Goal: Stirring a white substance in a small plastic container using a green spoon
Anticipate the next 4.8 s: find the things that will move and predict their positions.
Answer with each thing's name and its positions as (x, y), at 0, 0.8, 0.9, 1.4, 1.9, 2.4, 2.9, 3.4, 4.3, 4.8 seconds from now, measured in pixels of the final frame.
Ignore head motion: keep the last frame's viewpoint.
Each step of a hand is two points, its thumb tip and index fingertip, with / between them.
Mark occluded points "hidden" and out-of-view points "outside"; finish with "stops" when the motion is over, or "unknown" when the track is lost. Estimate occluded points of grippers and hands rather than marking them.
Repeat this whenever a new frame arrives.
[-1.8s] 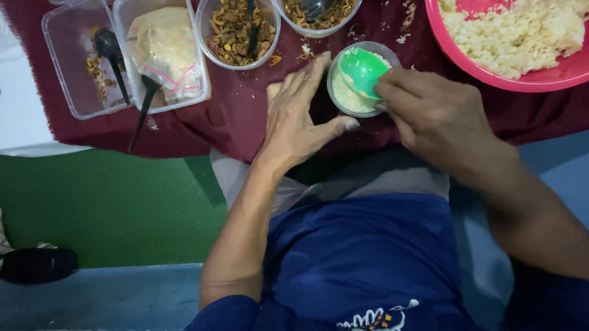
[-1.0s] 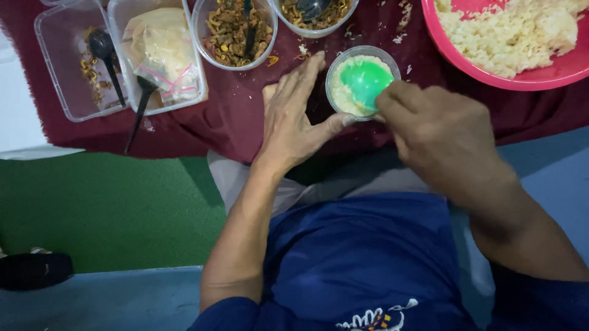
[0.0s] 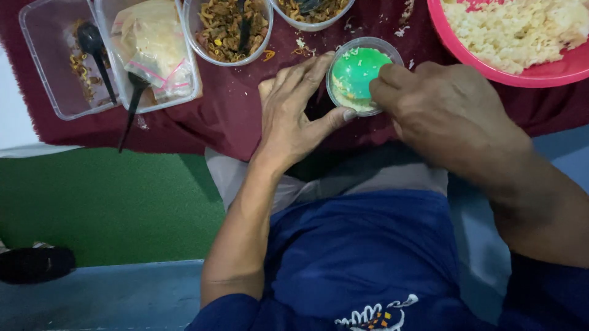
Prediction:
green plastic spoon: (362, 73) (362, 65) (364, 56) (384, 50) (363, 75) (360, 75) (360, 74) (361, 74) (391, 41) (366, 77)
left hand: (354, 114)/(332, 53) (354, 117)/(326, 49) (349, 117)/(324, 55) (356, 123)/(313, 46) (354, 116)/(331, 52) (353, 114)/(332, 56) (349, 110)/(331, 58) (349, 109)/(331, 58) (338, 106)/(300, 46) (356, 120)/(328, 54)
right hand: (396, 109)/(389, 99) (390, 94)/(373, 78) (378, 89)/(374, 75) (400, 83)/(397, 69) (396, 111)/(382, 100) (388, 116)/(384, 106) (393, 111)/(387, 101) (401, 103)/(385, 97) (407, 76)/(404, 62) (397, 111)/(383, 96)

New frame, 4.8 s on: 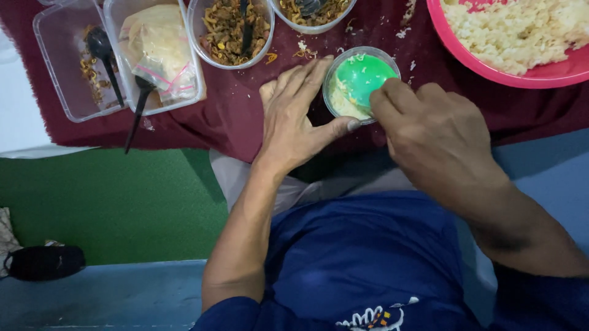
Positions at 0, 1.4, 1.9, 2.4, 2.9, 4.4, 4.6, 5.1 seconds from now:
green plastic spoon: (366, 80) (363, 75) (377, 51) (366, 82) (364, 70) (358, 69) (355, 71) (377, 50)
small round clear plastic container of white rice: (362, 85) (361, 82) (360, 75) stops
left hand: (357, 122)/(330, 57) (358, 126)/(323, 52) (354, 130)/(309, 47) (348, 108)/(322, 51) (349, 108)/(329, 54) (349, 105)/(327, 56) (348, 105)/(328, 54) (338, 109)/(307, 47)
right hand: (398, 114)/(384, 99) (391, 106)/(376, 95) (390, 88)/(392, 67) (396, 117)/(377, 101) (387, 115)/(381, 100) (400, 97)/(392, 93) (402, 105)/(367, 83) (386, 89)/(386, 70)

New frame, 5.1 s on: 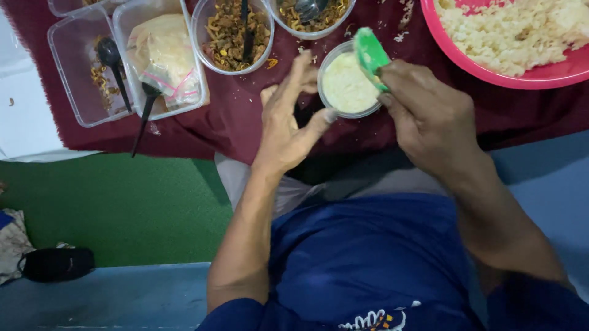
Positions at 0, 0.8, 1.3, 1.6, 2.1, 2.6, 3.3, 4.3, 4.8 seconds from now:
green plastic spoon: (372, 55) (359, 78) (356, 77) (355, 77) (353, 75) (368, 53) (359, 77) (356, 75) (362, 64)
left hand: (334, 113)/(304, 53) (340, 106)/(321, 60) (343, 113)/(324, 66) (346, 113)/(324, 66) (341, 110)/(323, 66) (348, 117)/(313, 54) (347, 114)/(319, 57) (344, 109)/(325, 62) (347, 116)/(316, 54)
right hand: (382, 92)/(381, 74) (381, 113)/(370, 98) (380, 110)/(375, 107) (382, 110)/(376, 106) (385, 103)/(373, 95) (378, 89)/(375, 70) (383, 117)/(371, 97) (385, 104)/(374, 99) (377, 98)/(370, 82)

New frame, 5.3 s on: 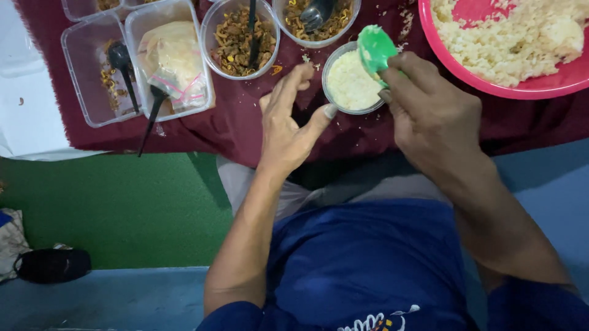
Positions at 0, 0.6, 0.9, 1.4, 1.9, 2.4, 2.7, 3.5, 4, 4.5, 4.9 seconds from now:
green plastic spoon: (377, 52) (358, 74) (356, 72) (356, 74) (356, 74) (357, 72) (367, 59) (369, 82) (363, 81) stops
left hand: (333, 109)/(310, 67) (350, 112)/(319, 62) (350, 113)/(322, 64) (357, 112)/(327, 52) (353, 114)/(326, 55) (352, 113)/(328, 54) (354, 112)/(326, 56) (359, 122)/(330, 59) (357, 121)/(333, 64) (357, 122)/(332, 64) (352, 118)/(328, 66)
right hand: (385, 85)/(381, 71) (380, 102)/(371, 90) (373, 105)/(370, 96) (376, 106)/(371, 100) (382, 106)/(373, 99) (389, 105)/(372, 90) (378, 92)/(370, 76) (397, 119)/(379, 101) (388, 115)/(380, 113) (385, 116)/(377, 108) (389, 112)/(378, 102)

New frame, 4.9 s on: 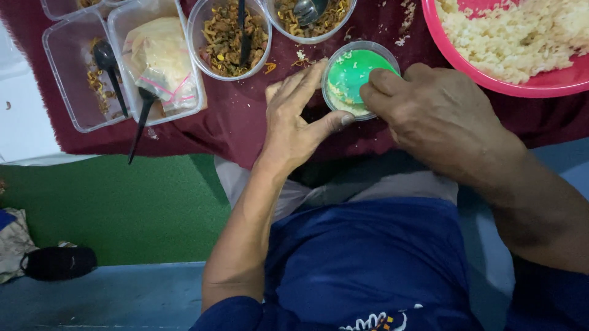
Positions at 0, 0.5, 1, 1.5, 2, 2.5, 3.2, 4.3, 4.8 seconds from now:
green plastic spoon: (359, 75) (357, 76) (364, 71) (378, 60) (357, 78) (353, 70) (349, 72) (349, 69) (349, 67)
small round clear plastic container of white rice: (361, 81) (360, 80) (360, 80) (354, 77) (351, 77) stops
left hand: (350, 118)/(324, 62) (348, 115)/(325, 61) (350, 113)/(327, 63) (347, 114)/(310, 51) (356, 121)/(312, 51) (350, 115)/(315, 54) (351, 115)/(319, 55) stops
right hand: (389, 111)/(377, 101) (394, 108)/(374, 98) (382, 100)/(369, 91) (388, 95)/(386, 80) (380, 112)/(368, 103) (379, 104)/(367, 93) (379, 106)/(367, 101) (385, 101)/(373, 91) (388, 103)/(358, 82)

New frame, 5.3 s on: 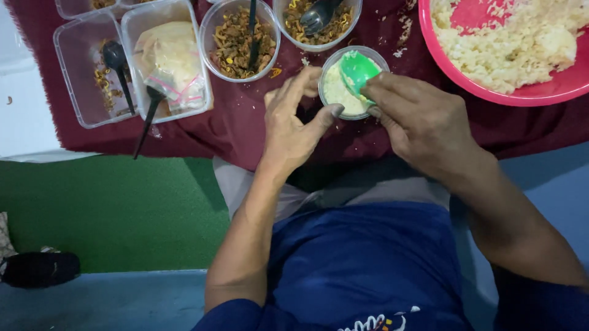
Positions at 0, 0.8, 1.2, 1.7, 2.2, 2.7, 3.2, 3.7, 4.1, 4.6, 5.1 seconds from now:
green plastic spoon: (360, 74) (367, 66) (355, 86) (350, 89) (350, 88) (352, 82) (364, 86) (358, 92) (354, 87) stops
small round clear plastic container of white rice: (354, 83) (349, 94) stops
left hand: (340, 108)/(325, 74) (352, 122)/(316, 58) (358, 132)/(323, 64) (355, 132)/(325, 68) (353, 129)/(325, 68) (354, 129)/(328, 66) (340, 116)/(314, 60) (344, 117)/(316, 59) (336, 116)/(322, 67) stops
right hand: (372, 106)/(366, 89) (383, 103)/(374, 85) (376, 118)/(369, 111) (373, 126)/(366, 112) (380, 122)/(368, 110) (382, 113)/(358, 96) (371, 121)/(369, 102) (378, 128)/(361, 107) (373, 118)/(362, 104) (368, 121)/(359, 112) (370, 120)/(363, 115)

